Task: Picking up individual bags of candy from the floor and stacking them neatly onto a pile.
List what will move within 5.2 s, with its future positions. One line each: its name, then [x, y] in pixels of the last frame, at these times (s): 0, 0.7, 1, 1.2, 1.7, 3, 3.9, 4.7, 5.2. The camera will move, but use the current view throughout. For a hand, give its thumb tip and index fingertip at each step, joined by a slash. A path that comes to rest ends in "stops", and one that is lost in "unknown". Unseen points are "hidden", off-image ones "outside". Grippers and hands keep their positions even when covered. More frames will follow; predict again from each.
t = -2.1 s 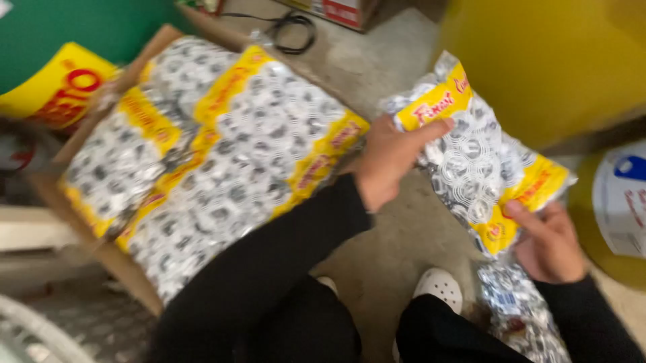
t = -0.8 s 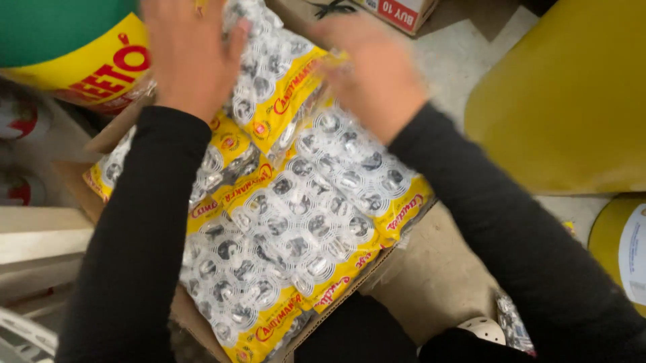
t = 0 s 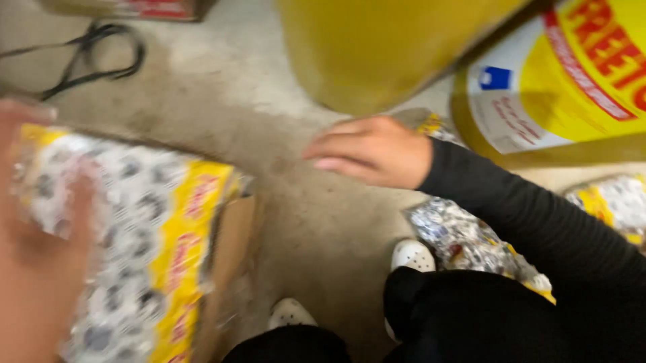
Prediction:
yellow and white candy bag: [436, 128] [450, 139] [451, 147] [431, 146] [408, 176] [394, 171] outside outside outside
right hand: [319, 171]/[303, 157] [480, 176]/[489, 172] [471, 170]/[482, 169] [438, 179]/[446, 165] [424, 174]/[422, 172] [407, 182]/[401, 166] [182, 293]/[165, 267] outside outside

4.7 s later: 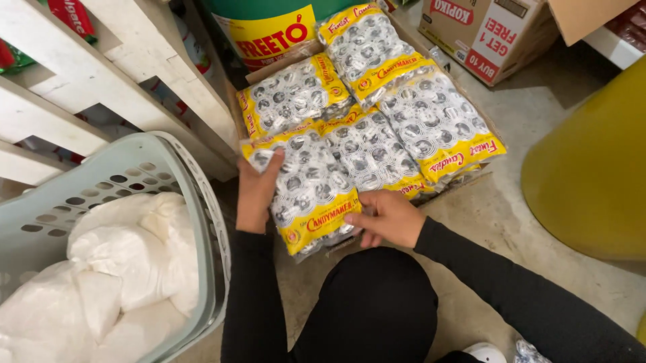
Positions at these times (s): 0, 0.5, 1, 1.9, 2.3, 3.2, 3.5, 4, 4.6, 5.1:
yellow and white candy bag: [306, 192] [304, 175] [306, 165] stops
yellow and white candy bag: [530, 353] hidden hidden outside [582, 341] [488, 298] [503, 291] [510, 308] [507, 304] outside
left hand: [282, 152]/[263, 139] [329, 151]/[298, 121] [433, 186]/[431, 142] [525, 355]/[509, 353] [574, 306]/[552, 311] [484, 281]/[478, 279] [479, 279]/[471, 280] [481, 260]/[481, 286] [506, 276]/[508, 278] outside
right hand: [350, 214]/[349, 214] [340, 209]/[358, 215] [540, 222]/[544, 202] outside [574, 357]/[609, 359] [509, 330]/[511, 330] [576, 341]/[573, 342] [521, 322]/[508, 314] [521, 319]/[525, 307] [622, 337]/[626, 309]

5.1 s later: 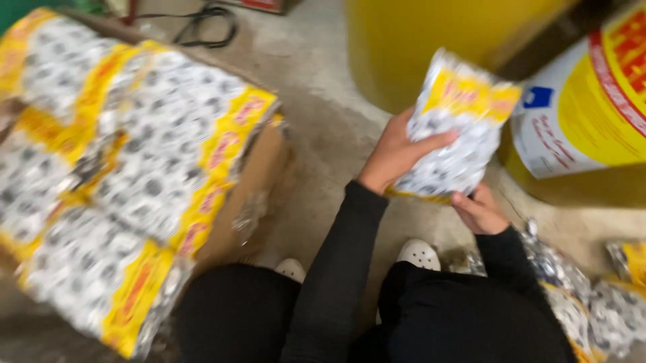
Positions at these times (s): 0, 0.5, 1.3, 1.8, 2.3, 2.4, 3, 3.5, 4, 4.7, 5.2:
yellow and white candy bag: [454, 131] [270, 65] [167, 176] [168, 183] stops
yellow and white candy bag: [547, 344] [547, 344] [547, 344] [547, 344] [547, 344] [547, 344] [547, 344] [553, 335] [535, 248] [464, 144] [338, 60]
left hand: [454, 136]/[450, 111] [203, 19]/outside [116, 159]/outside [163, 126]/[118, 101] [172, 134]/[138, 121] [241, 114]/[212, 101] [500, 262]/[492, 245] [510, 283]/[504, 283] [521, 252]/[522, 241] [462, 144]/[464, 126] [272, 38]/[281, 24]
right hand: [454, 192]/[449, 168] [355, 118]/[346, 75] [231, 176]/[221, 145] [227, 183]/[221, 154] [345, 138]/[333, 106] [428, 156]/[420, 139] [579, 292]/[571, 296] [576, 319]/[590, 330] [553, 259]/[577, 232] [509, 157]/[516, 108] [400, 119]/[400, 72]

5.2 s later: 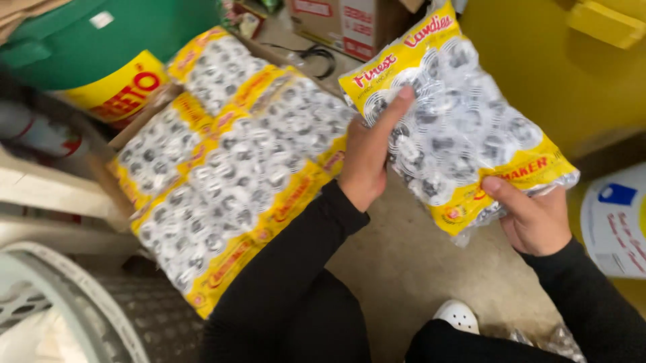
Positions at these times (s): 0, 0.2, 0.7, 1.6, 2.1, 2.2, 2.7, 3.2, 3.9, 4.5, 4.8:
yellow and white candy bag: [456, 126] [389, 122] [162, 118] [152, 155] [128, 152] stops
yellow and white candy bag: outside outside outside outside outside outside outside outside [525, 343] [482, 258] [501, 247]
left hand: [404, 97]/[407, 86] [313, 83]/[335, 75] [76, 148]/[62, 132] [181, 168]/[148, 147] [197, 178]/[145, 135] [258, 188]/[219, 124] [472, 318]/[489, 281] outside/[497, 358] [500, 300]/[496, 301] [440, 263]/[431, 253] [498, 269]/[487, 244]
right hand: [490, 183]/[498, 144] [428, 150]/[422, 124] [245, 88]/[247, 54] [211, 143]/[204, 137] [256, 161]/[240, 141] [327, 172]/[316, 154] [591, 347]/[583, 329] outside [544, 330]/[548, 311] [493, 286]/[517, 276] [515, 272]/[499, 256]

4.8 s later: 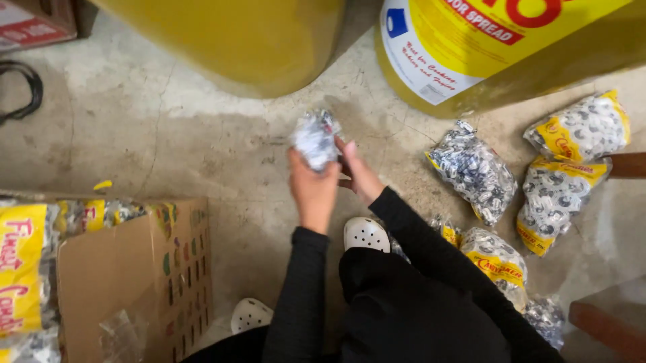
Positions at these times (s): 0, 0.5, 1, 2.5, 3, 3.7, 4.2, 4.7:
yellow and white candy bag: [317, 139] [325, 161] [333, 182] outside outside hidden hidden hidden
yellow and white candy bag: [495, 265] [495, 265] [495, 265] [495, 265] [495, 265] [495, 265] [493, 253] [372, 166]
left hand: [332, 160]/[307, 144] [282, 161]/[268, 157] [302, 179]/[306, 176] outside outside [341, 217]/[335, 190] [411, 229]/[409, 218] [320, 173]/[332, 169]
right hand: [347, 147]/[335, 135] [386, 141]/[378, 146] [362, 178]/[360, 174] outside outside [415, 211]/[418, 207] [467, 264]/[460, 236] [390, 175]/[386, 158]

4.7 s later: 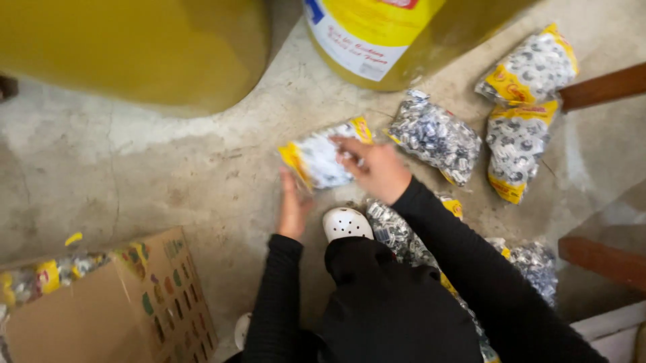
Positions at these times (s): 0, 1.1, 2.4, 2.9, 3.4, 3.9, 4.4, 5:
yellow and white candy bag: [326, 154] [300, 183] [276, 204] [211, 144] outside outside outside hidden
left hand: [284, 173]/[299, 167] [281, 187]/[255, 172] [255, 210]/[261, 197] [17, 185]/[114, 138] outside outside outside [153, 271]/[116, 249]
right hand: [346, 159]/[339, 143] [328, 170]/[332, 157] [312, 196]/[307, 190] [289, 123]/[272, 94] outside outside outside [224, 216]/[220, 209]

